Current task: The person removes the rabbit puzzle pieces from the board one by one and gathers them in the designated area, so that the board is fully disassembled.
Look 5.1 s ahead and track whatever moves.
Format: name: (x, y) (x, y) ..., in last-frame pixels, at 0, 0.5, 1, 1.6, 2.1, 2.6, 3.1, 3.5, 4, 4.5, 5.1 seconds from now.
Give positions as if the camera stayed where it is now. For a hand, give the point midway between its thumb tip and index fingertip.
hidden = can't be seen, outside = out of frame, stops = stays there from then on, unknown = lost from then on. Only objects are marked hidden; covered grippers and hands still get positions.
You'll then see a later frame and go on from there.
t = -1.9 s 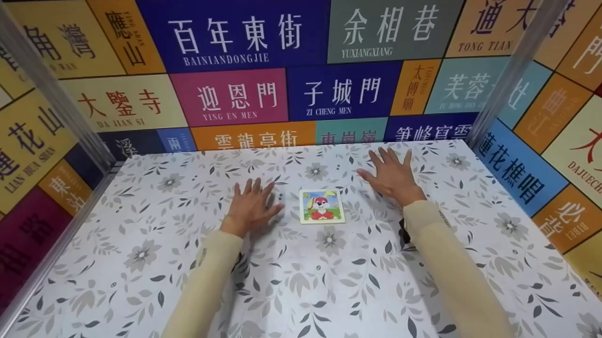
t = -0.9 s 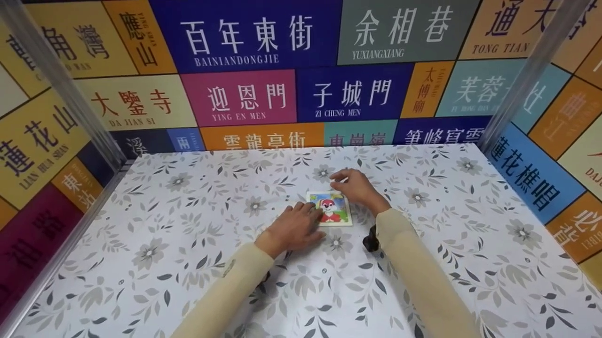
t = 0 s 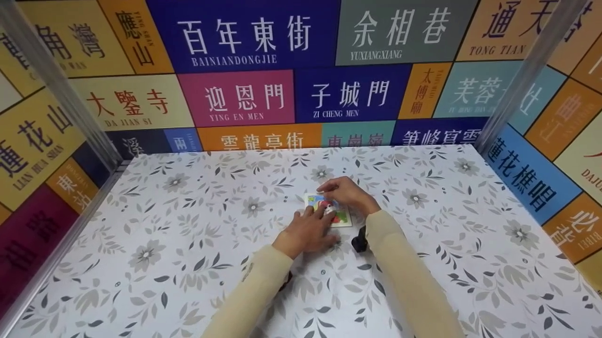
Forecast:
blue and green corner puzzle piece: (313, 199) (313, 199) (313, 199) (313, 199) (314, 200) (313, 198) (311, 201) (327, 188) (355, 191) (364, 196) (363, 197)
right hand: (327, 189) (327, 190) (326, 190) (324, 191) (324, 191) (324, 190) (317, 188) (333, 179) (363, 179) (370, 188) (369, 188)

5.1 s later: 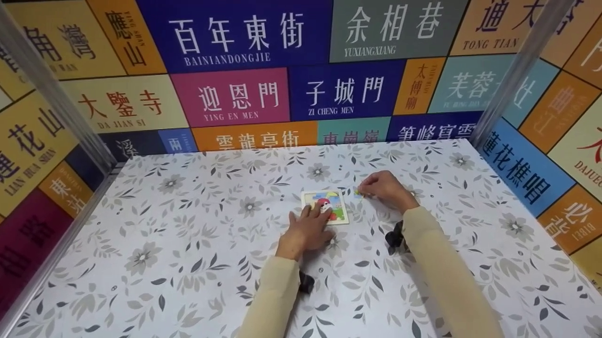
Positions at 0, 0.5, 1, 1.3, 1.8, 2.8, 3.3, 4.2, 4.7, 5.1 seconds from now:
left hand: (338, 216) (349, 216) (354, 217) stops
right hand: (366, 185) (357, 176) (342, 179) (334, 182) (329, 182) (330, 190) (331, 190) (331, 190) (327, 188) (334, 179)

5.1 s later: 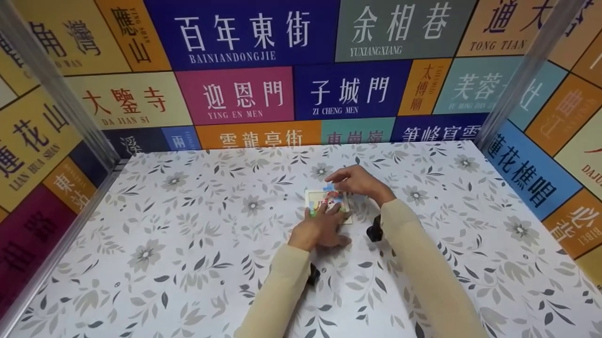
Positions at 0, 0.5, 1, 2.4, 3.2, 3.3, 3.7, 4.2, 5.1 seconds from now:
blue puzzle piece with red rabbit head top: (330, 190) (367, 181) (377, 192) hidden hidden hidden hidden hidden (377, 194)
blue and yellow corner puzzle piece: (338, 197) (338, 197) (338, 197) (338, 197) (338, 197) (337, 197) (336, 197) (352, 183) (392, 186)
right hand: (337, 180) (378, 173) (387, 183) (349, 186) (341, 195) (342, 195) (342, 195) (358, 180) (398, 181)

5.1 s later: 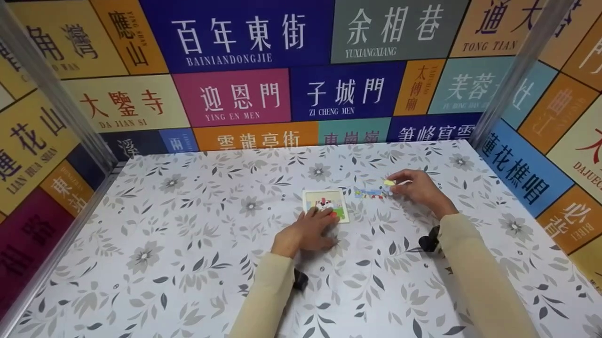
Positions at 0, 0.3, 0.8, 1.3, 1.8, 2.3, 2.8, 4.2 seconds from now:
right hand: (395, 180) (398, 186) (393, 183) (363, 181) (328, 184) (321, 191) (321, 195) (322, 197)

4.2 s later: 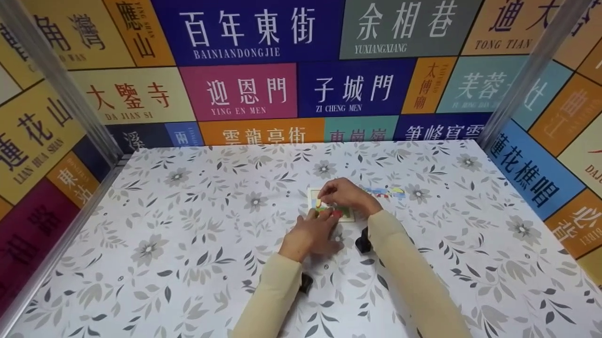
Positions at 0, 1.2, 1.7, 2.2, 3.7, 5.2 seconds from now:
puzzle piece with yellow rabbit ear: (318, 203) (341, 189) (367, 206) stops
right hand: (327, 195) (347, 181) (374, 197) (377, 199) (360, 189) (339, 192)

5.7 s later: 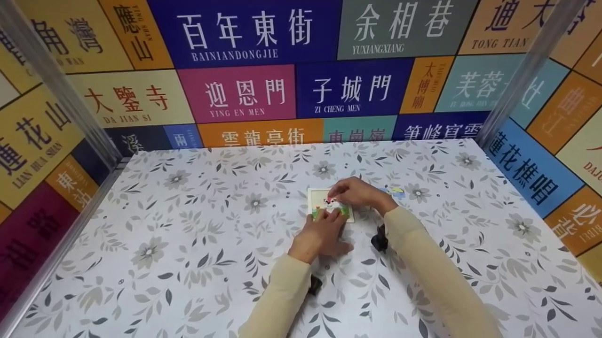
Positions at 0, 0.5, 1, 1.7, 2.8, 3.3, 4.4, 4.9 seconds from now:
puzzle piece with white rabbit face: (330, 203) (331, 203) (331, 202) (350, 193) (385, 206) (384, 205) hidden hidden
right hand: (340, 193) (340, 192) (337, 191) (356, 181) (390, 199) (389, 200) (351, 198) (351, 195)

